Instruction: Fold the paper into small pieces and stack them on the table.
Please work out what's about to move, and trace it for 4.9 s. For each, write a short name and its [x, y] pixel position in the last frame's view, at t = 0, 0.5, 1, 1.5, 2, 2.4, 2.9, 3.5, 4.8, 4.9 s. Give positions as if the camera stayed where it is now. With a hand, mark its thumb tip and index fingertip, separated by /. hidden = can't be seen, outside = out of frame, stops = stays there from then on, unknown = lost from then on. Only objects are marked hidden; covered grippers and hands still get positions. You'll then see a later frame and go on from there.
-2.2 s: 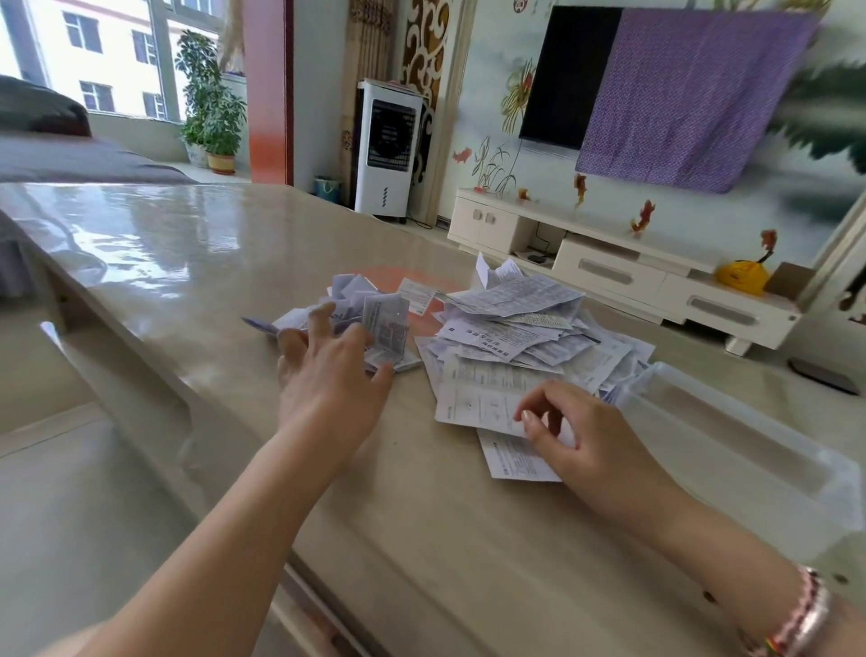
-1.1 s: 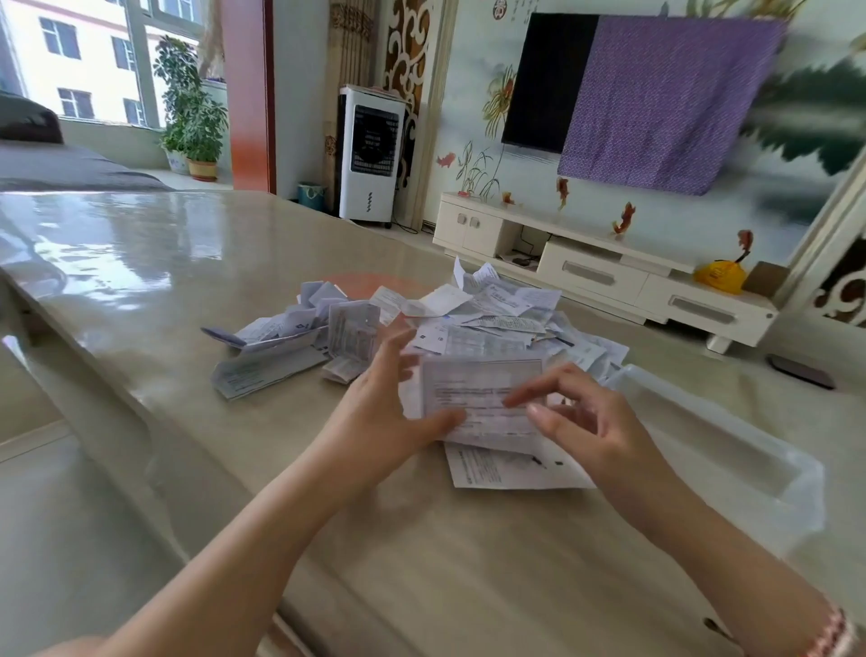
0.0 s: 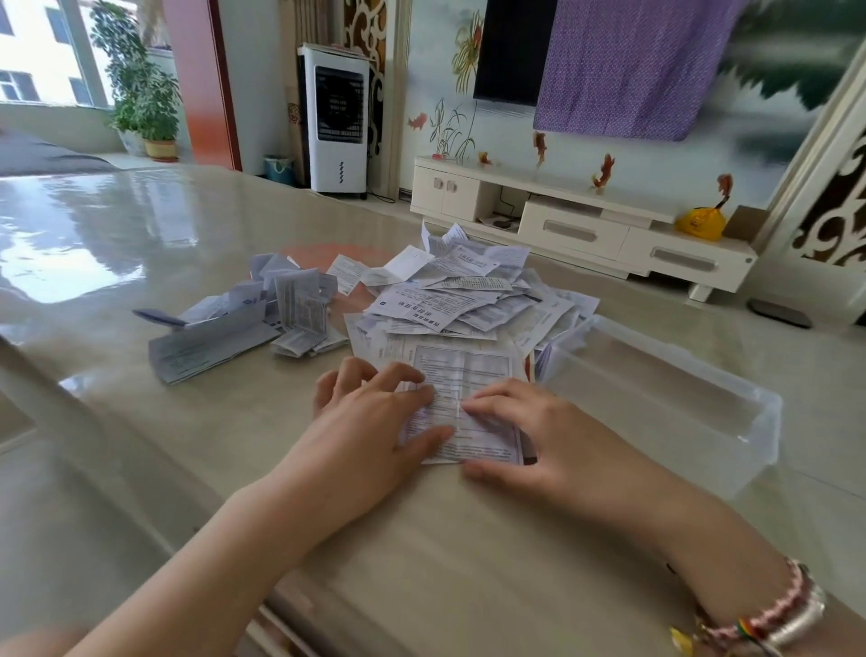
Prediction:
printed paper leaflet with a picture: [463, 404] [474, 406] [457, 412] [462, 420] [465, 393] [479, 417] [465, 410] [291, 343] [264, 349] [264, 349]
white paper leaflet with bold print: [425, 306] [425, 306] [425, 306] [425, 306] [425, 306] [425, 306] [425, 306] [425, 306] [450, 347] [455, 364]
left hand: [464, 420]/[447, 380] [445, 394]/[442, 398] [444, 405]/[452, 362] [459, 431]/[447, 398] [459, 385]/[425, 305] [473, 419]/[490, 372] [450, 406]/[459, 416] [272, 341]/[272, 313] [341, 373]/[370, 349] [361, 364]/[391, 331]
right hand: [457, 465]/[452, 399] [493, 381]/[493, 407] [487, 425]/[468, 391] [473, 440]/[461, 403] [487, 403]/[465, 390] [470, 403]/[464, 388] [495, 366]/[515, 385] [447, 390]/[433, 378] [468, 401]/[458, 399] [472, 405]/[469, 400]

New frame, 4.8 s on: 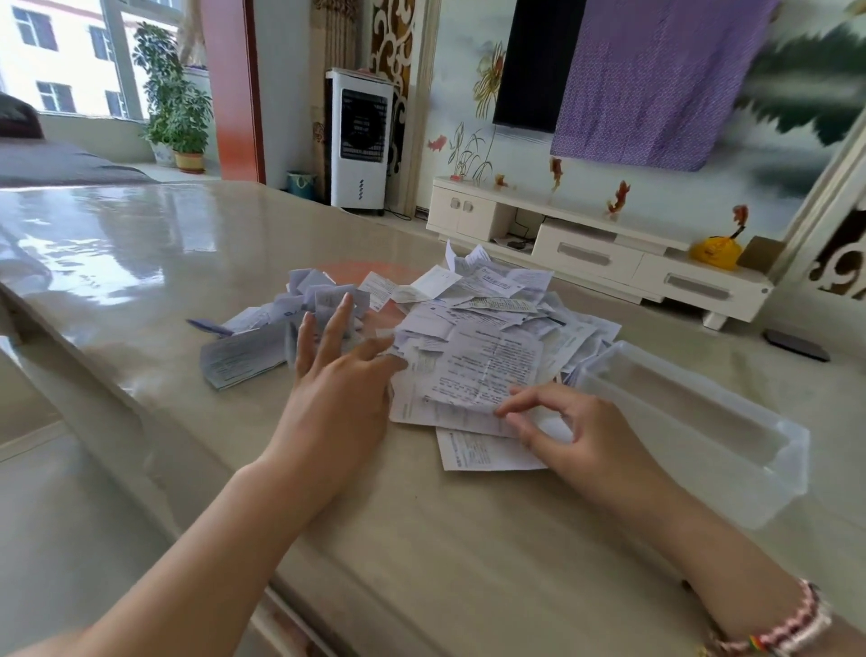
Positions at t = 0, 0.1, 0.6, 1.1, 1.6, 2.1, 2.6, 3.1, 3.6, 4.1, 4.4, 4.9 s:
white paper leaflet with bold print: [483, 366] [490, 383] [502, 409] [501, 427] [507, 438] [510, 440] [504, 428] [512, 427] [491, 434] [358, 389] [357, 377] [374, 373]
white paper leaflet with blank back: hidden hidden hidden hidden hidden hidden hidden hidden hidden [480, 323] [479, 319] [479, 345]
left hand: [379, 386]/[407, 365] [399, 379]/[429, 348] [489, 397]/[473, 356] [470, 426]/[492, 401] [503, 434]/[482, 436] [481, 434]/[493, 413] [476, 426]/[467, 384] [490, 430]/[502, 417] [475, 413]/[474, 416] [346, 357]/[356, 354] [340, 356]/[353, 347] [368, 333]/[371, 335]
right hand: [503, 419]/[494, 416] [507, 423]/[505, 418] [519, 405]/[525, 381] [517, 437]/[510, 414] [522, 433]/[519, 434] [532, 440]/[510, 404] [519, 423]/[519, 432] [498, 426]/[498, 416] [511, 420]/[517, 434] [465, 359]/[465, 346] [457, 333]/[459, 352] [495, 384]/[477, 375]

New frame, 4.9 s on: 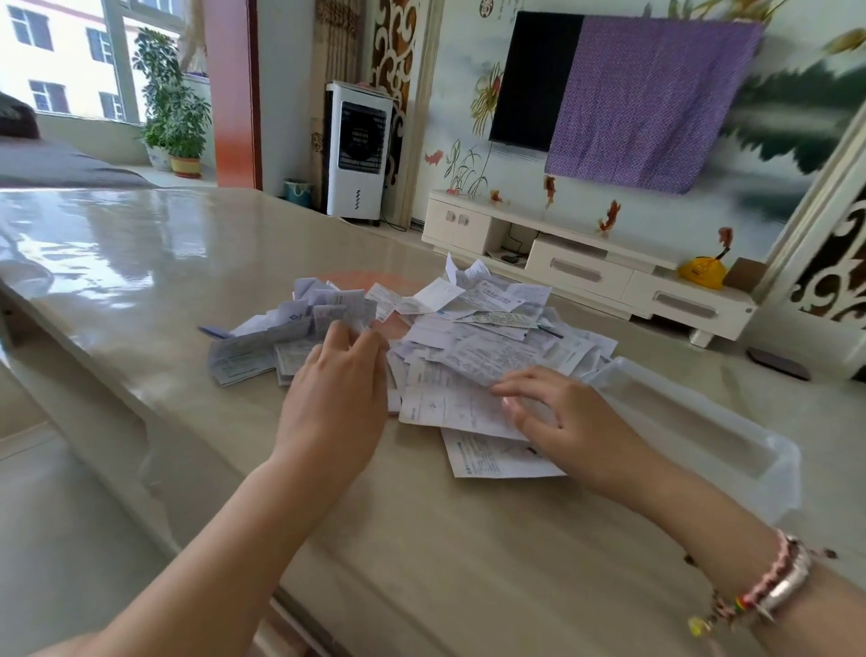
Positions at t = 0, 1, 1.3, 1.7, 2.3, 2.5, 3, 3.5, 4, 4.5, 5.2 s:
white paper leaflet with bold print: [391, 383] [371, 398] stops
white paper leaflet with blank back: [487, 358] [504, 438] [511, 446] [511, 445] [509, 454] [515, 454] [513, 454] [516, 428] [541, 442] [550, 455] [360, 368]
left hand: [380, 344]/[382, 346] [479, 431]/[474, 385] [504, 462]/[493, 420] [505, 461]/[491, 434] [474, 431]/[472, 387] [469, 445]/[492, 427] [489, 458]/[492, 437] [473, 415]/[474, 369] [516, 432]/[528, 436] [508, 435]/[516, 444] [345, 374]/[364, 365]
right hand: [502, 397]/[484, 387] [530, 455]/[525, 433] [506, 473]/[502, 439] [518, 458]/[506, 454] [529, 450]/[529, 430] [538, 453]/[526, 424] [516, 459]/[510, 460] [531, 436]/[518, 441] [524, 434]/[520, 428] [537, 419]/[547, 449] [485, 380]/[484, 367]

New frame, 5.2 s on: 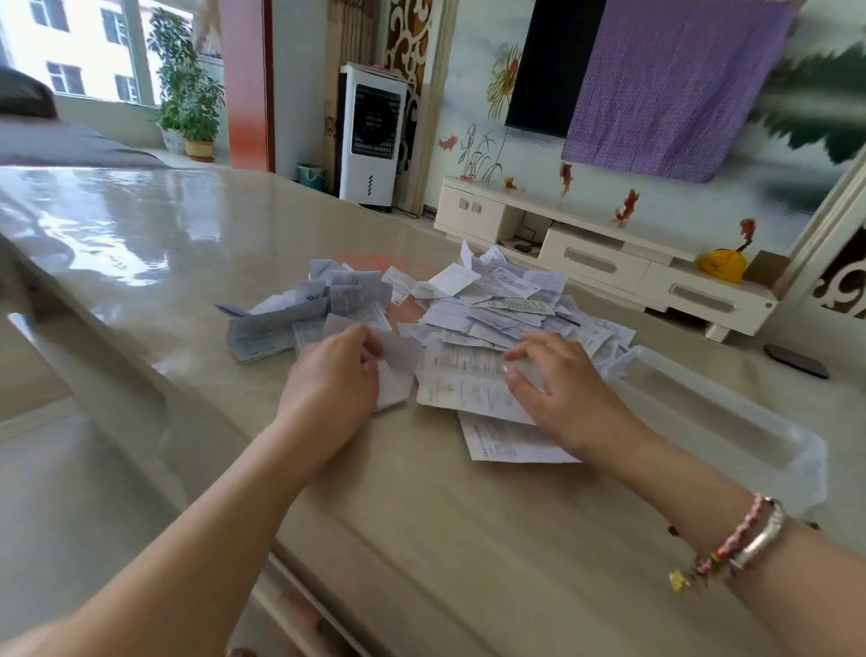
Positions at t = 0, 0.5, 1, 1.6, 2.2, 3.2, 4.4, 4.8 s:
white paper leaflet with blank back: [379, 347] [393, 336] [406, 354] stops
paper leaflet with blue header: [503, 325] [502, 333] [501, 394] [514, 400] [497, 421] [498, 431] [504, 437] [507, 431]
left hand: [362, 355]/[380, 347] [366, 332]/[371, 324] [460, 360]/[455, 344] [524, 395]/[505, 344] [492, 454]/[498, 422] [489, 404]/[479, 358] [516, 452]/[506, 429] [521, 429]/[494, 449]
right hand: [503, 363]/[501, 352] [510, 351]/[515, 353] [559, 390]/[545, 405] [550, 410]/[553, 392] [547, 496]/[533, 433] [545, 420]/[587, 447] [531, 468]/[519, 437] [539, 445]/[533, 446]

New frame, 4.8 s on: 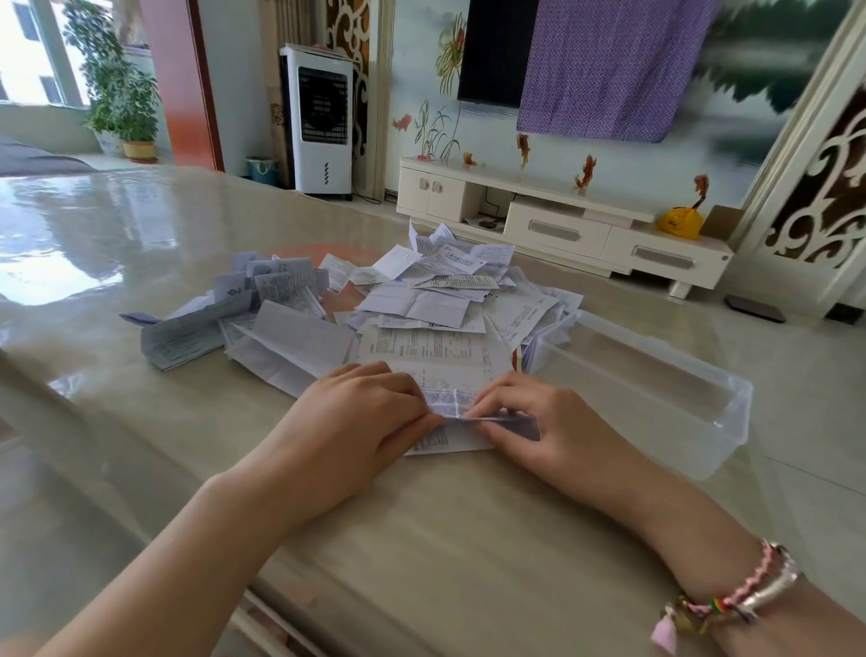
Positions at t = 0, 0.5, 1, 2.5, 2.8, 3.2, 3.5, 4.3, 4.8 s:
paper leaflet with blue header: [457, 410] [457, 411] [464, 416] [477, 387] [480, 400] [450, 397] [281, 301] [237, 319] [266, 333]
left hand: [445, 409]/[428, 432] [435, 392]/[412, 364] [442, 409]/[446, 411] [464, 401]/[464, 389] [448, 393]/[447, 396] [425, 379]/[432, 381] [281, 327]/[272, 328] [242, 338]/[232, 334] [265, 347]/[235, 290]
right hand: [472, 423]/[469, 424] [478, 400]/[508, 389] [477, 420]/[473, 408] [469, 398]/[452, 391] [469, 394]/[473, 364] [468, 393]/[466, 384] [467, 392]/[459, 376] [411, 340]/[412, 323] [408, 346]/[414, 336]

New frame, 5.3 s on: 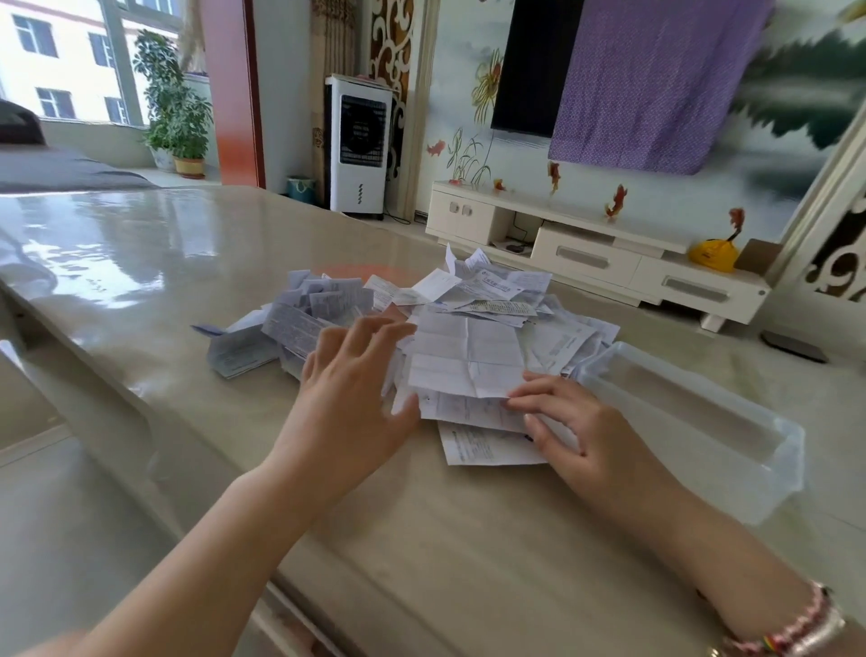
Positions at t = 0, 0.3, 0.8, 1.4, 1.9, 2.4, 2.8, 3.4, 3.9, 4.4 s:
creased white paper leaflet: [465, 356] [465, 371] [492, 400] [493, 437] [495, 443] [490, 444] [493, 441] [490, 442] [494, 453] [497, 452]
left hand: [418, 390]/[418, 318] [439, 405]/[453, 377] [467, 409]/[466, 366] [461, 415]/[466, 345] [456, 435]/[485, 425] [485, 446]/[492, 429] [499, 471]/[498, 436] [463, 407]/[423, 436] [454, 435]/[484, 415] [508, 464]/[486, 437]
right hand: [525, 415]/[501, 404] [533, 426]/[517, 426] [523, 415]/[523, 428] [534, 418]/[562, 447] [531, 432]/[542, 409] [498, 485]/[491, 431] [516, 453]/[503, 452] [504, 420]/[530, 428] [531, 428]/[532, 417] [502, 470]/[497, 436]

